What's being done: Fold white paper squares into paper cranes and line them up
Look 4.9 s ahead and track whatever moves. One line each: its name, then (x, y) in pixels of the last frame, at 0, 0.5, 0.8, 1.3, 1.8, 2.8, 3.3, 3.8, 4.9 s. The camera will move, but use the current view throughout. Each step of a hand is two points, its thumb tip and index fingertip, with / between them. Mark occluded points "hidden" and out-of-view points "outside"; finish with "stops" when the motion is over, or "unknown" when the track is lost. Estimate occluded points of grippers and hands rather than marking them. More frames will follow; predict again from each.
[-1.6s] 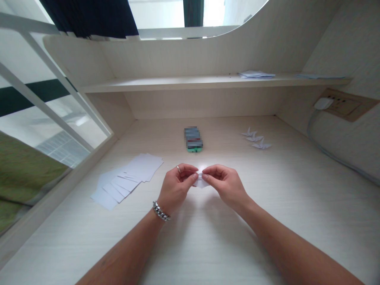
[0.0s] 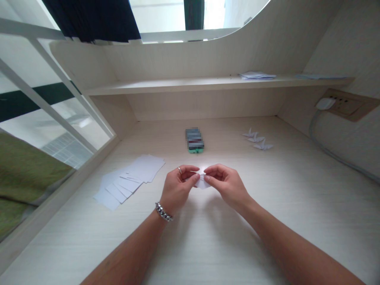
left hand: (202, 175)/(199, 171) (204, 178)/(201, 173) (203, 176)/(199, 173) (203, 177)/(199, 173) (202, 176)/(199, 172) (202, 178)/(198, 172) (202, 178)/(197, 173) (204, 180)/(199, 174) (206, 184)/(201, 178)

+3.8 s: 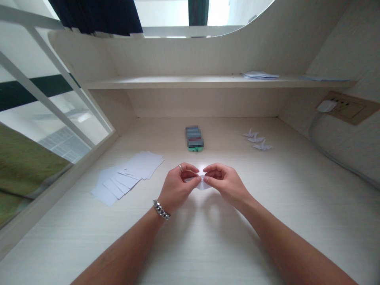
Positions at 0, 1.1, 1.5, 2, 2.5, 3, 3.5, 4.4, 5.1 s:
partly folded white paper crane: (202, 183) (204, 185) (203, 183) (205, 185) (199, 172) (203, 173) (202, 179) stops
left hand: (203, 178)/(198, 173) (205, 183)/(201, 177) (199, 181)/(202, 174) (204, 181)/(202, 174) (197, 170)/(192, 165) (200, 174)/(199, 166) (204, 179)/(203, 176) stops
right hand: (203, 178)/(203, 172) (204, 182)/(205, 172) (208, 180)/(209, 171) (208, 181)/(207, 173) (212, 173)/(204, 170) (204, 171)/(200, 168) (202, 177)/(198, 179) (202, 180)/(201, 177) (203, 178)/(201, 176)

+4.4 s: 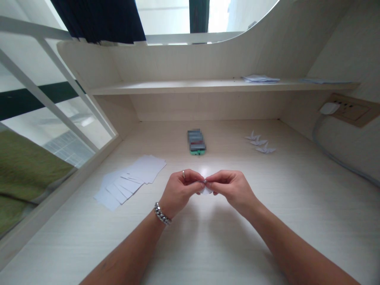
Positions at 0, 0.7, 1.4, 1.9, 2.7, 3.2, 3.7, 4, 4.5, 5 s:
left hand: (206, 185)/(205, 183) (206, 184)/(205, 180) (206, 182)/(201, 176) (206, 182)/(200, 175) (206, 183)/(200, 175) (206, 181)/(200, 177) (203, 179)/(199, 177) (203, 180)/(198, 177) (204, 180)/(197, 177) (207, 181)/(204, 181)

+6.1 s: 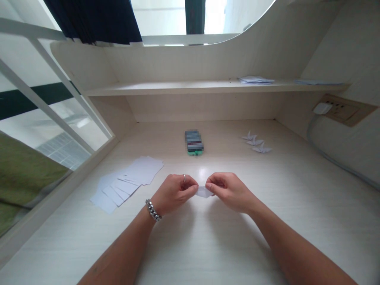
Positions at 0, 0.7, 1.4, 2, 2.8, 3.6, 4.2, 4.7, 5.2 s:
partly folded white paper crane: (203, 192) (204, 187) (203, 184) (203, 189) (204, 186) (203, 185) (204, 184) (203, 179) (202, 180)
left hand: (197, 187)/(197, 192) (204, 182)/(203, 185) (198, 177)/(196, 181) (202, 184)/(203, 187) (204, 182)/(203, 184) (202, 182)/(201, 184) (200, 180)/(200, 180) (206, 184)/(202, 180) (203, 178)/(201, 176)
right hand: (208, 184)/(207, 190) (206, 183)/(205, 189) (213, 182)/(210, 187) (206, 184)/(206, 189) (208, 183)/(206, 186) (208, 181)/(207, 186) (210, 179)/(210, 185) (208, 177)/(208, 183) (204, 178)/(206, 184)

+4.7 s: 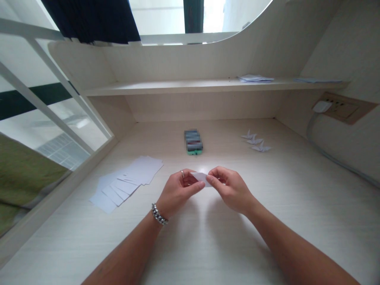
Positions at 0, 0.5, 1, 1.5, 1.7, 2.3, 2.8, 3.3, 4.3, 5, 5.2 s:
left hand: (205, 184)/(202, 180) (202, 178)/(200, 176) (203, 184)/(201, 178) (202, 180)/(198, 169) (202, 180)/(199, 174) (205, 184)/(201, 180) (205, 183)/(202, 180) (204, 183)/(200, 181) (203, 183)/(201, 182) (203, 179)/(201, 179) (203, 179)/(202, 178)
right hand: (207, 177)/(207, 183) (204, 178)/(205, 184) (205, 179)/(203, 176) (206, 178)/(201, 172) (205, 179)/(202, 174) (203, 182)/(202, 179) stops

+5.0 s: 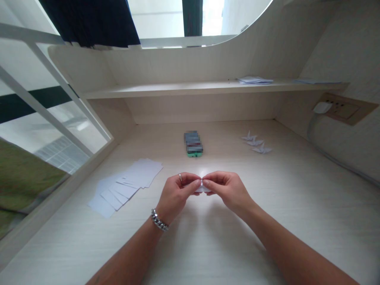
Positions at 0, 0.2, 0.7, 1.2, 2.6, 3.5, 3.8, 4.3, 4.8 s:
left hand: (204, 182)/(202, 182) (204, 181)/(202, 181) (205, 184)/(202, 182) (204, 184)/(200, 180) (207, 186)/(202, 176) (204, 183)/(198, 177) (203, 183)/(198, 178) stops
right hand: (203, 182)/(200, 182) (202, 183)/(201, 182) (203, 182)/(201, 182) (203, 182)/(202, 182) (205, 180)/(209, 178) (204, 181)/(209, 178) (204, 182)/(208, 177) (206, 179)/(207, 173) (204, 184)/(205, 177)

